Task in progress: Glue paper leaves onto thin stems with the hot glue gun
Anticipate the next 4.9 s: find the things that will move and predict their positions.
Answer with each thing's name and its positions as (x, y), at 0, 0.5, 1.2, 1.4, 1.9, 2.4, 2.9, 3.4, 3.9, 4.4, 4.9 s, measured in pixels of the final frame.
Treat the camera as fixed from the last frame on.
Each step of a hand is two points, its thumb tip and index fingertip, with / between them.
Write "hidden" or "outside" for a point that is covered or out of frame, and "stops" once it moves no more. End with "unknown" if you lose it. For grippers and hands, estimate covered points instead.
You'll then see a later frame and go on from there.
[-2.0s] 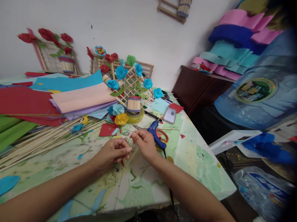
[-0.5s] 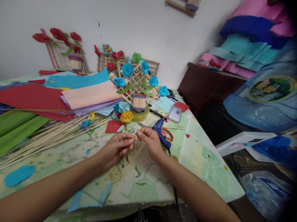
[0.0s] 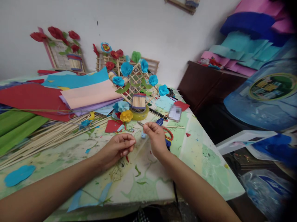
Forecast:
thin wire stem: (92, 197) (92, 197) (92, 197) (92, 197) (92, 197) outside (116, 187) (134, 132) (122, 121) (122, 136) (122, 137)
light blue paper scrap: (75, 201) (75, 201) (66, 221) (71, 211) hidden hidden hidden hidden hidden hidden hidden
light blue paper scrap: (105, 193) (105, 193) (105, 193) (105, 193) (73, 201) (77, 195) (82, 163) (86, 136) stops
left hand: (136, 141)/(135, 143) (135, 136)/(134, 138) (100, 173)/(109, 154) (101, 161)/(106, 145) (100, 158)/(95, 161) (101, 159)/(95, 161) (86, 163)/(96, 157) unknown
right hand: (144, 125)/(145, 130) (144, 127)/(144, 131) (146, 127)/(147, 132) (145, 128)/(145, 133) outside outside (98, 218)/outside (132, 127)/(134, 133) (130, 128)/(134, 133) (174, 105)/(179, 109) (179, 102)/(173, 105)

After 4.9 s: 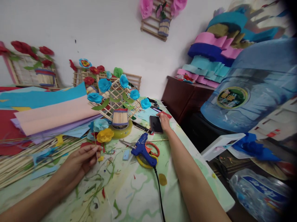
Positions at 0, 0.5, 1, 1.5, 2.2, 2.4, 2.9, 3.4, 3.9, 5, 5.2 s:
thin wire stem: (98, 163) (99, 162) (99, 162) (99, 160) (100, 160) (99, 160) (96, 162) (89, 160) (75, 166) (74, 163) (77, 165)
narrow green paper strip: hidden hidden hidden hidden hidden hidden hidden hidden hidden (87, 203) (87, 174)
left hand: (101, 149)/(101, 148) (102, 150)/(101, 150) (102, 150)/(103, 150) (102, 151)/(103, 150) (102, 150)/(102, 151) (103, 150)/(102, 150) (99, 149)/(99, 148) (95, 146)/(93, 147) (84, 141)/(83, 146) (80, 136)/(82, 141) (82, 138)/(85, 143)
right hand: (162, 114)/(157, 116) (156, 116)/(153, 119) (159, 115)/(155, 121) (157, 118)/(155, 125) (157, 118)/(155, 125) (157, 118)/(155, 125) (156, 118)/(154, 125) (156, 105)/(152, 109) (110, 151)/(110, 159) (90, 196)/(88, 202) (92, 172)/(93, 176)

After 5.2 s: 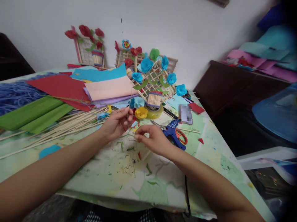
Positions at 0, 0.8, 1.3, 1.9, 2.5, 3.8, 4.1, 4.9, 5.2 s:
thin wire stem: (129, 128) (135, 130) (123, 119) (126, 123) (119, 127) (110, 108) (113, 112) (120, 120) (130, 125)
narrow green paper strip: (132, 137) (142, 124) (146, 127) (145, 124) (137, 124) (155, 125) (149, 127) (147, 130) (145, 126)
left hand: (130, 110)/(132, 113) (141, 118)/(143, 119) (125, 106)/(121, 108) (138, 117)/(139, 117) (136, 114)/(132, 118) (118, 96)/(118, 101) (118, 97)/(121, 102) (125, 106)/(131, 109) (134, 117)/(139, 114)
right hand: (135, 137)/(136, 140) (141, 121)/(144, 127) (148, 118)/(150, 122) (150, 116)/(153, 120) (138, 128)/(141, 132) (161, 125)/(160, 129) (147, 128)/(148, 127) (146, 119)/(146, 119) (147, 119)/(147, 116)

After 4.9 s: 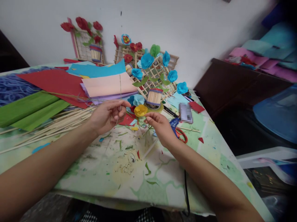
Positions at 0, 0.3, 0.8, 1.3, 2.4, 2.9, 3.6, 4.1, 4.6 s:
blue hot glue gun: (174, 126) (174, 126) (174, 126) (174, 126) (174, 126) (174, 126) (174, 128) (180, 125) (174, 134)
thin wire stem: (118, 117) (129, 123) (133, 127) (131, 127) (114, 120) (130, 126) (134, 132) (136, 131) (135, 129)
narrow green paper strip: (147, 128) (145, 124) (146, 132) (141, 128) (129, 154) (152, 116) hidden hidden hidden
left hand: (124, 103)/(130, 106) (133, 115)/(139, 112) (140, 120)/(142, 119) (139, 118)/(136, 121) (122, 102)/(117, 102) (139, 122)/(139, 122) (143, 124)/(144, 127) stops
right hand: (146, 117)/(146, 117) (147, 117)/(147, 114) (143, 121)/(143, 120) (139, 128)/(138, 129) (131, 151)/(128, 156) (165, 108)/(165, 112) (168, 135)/(178, 131) (178, 131)/(183, 134) (171, 144)/(164, 145)

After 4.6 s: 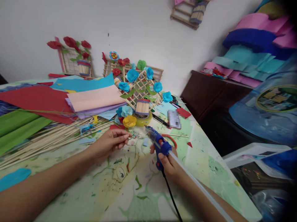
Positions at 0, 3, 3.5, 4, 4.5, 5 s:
blue hot glue gun: (159, 142) (169, 135) (157, 147) (154, 146) stops
thin wire stem: (123, 141) (129, 152) (132, 144) (132, 147) stops
left hand: (130, 136)/(132, 137) (121, 144)/(125, 145) (138, 139)/(139, 136) (138, 140)/(136, 137) stops
right hand: (158, 152)/(153, 154) (167, 144)/(157, 144) (158, 165)/(153, 161) (151, 158)/(155, 161) stops

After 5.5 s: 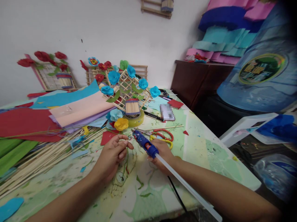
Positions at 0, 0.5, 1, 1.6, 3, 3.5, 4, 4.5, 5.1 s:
blue hot glue gun: (145, 143) (146, 142) (145, 143) (144, 145) (146, 147) (145, 147) (150, 133) (144, 135) (144, 138)
thin wire stem: (126, 149) (126, 149) (126, 148) (125, 148) (126, 149) (126, 149) (108, 131) (96, 127) (92, 129)
left hand: (130, 140)/(127, 138) (130, 141)/(127, 138) (130, 140)/(127, 138) (131, 139)/(129, 141) (132, 140)/(130, 145) (132, 140)/(131, 145) (112, 126)/(111, 128) (98, 125)/(97, 127) (93, 124)/(95, 126)
right hand: (144, 156)/(152, 157) (146, 154)/(153, 156) (145, 156)/(152, 156) (145, 157)/(152, 157) (146, 161)/(151, 158) (146, 161)/(152, 158) (151, 142)/(154, 140) (145, 136)/(148, 128) (96, 146)/(95, 144)

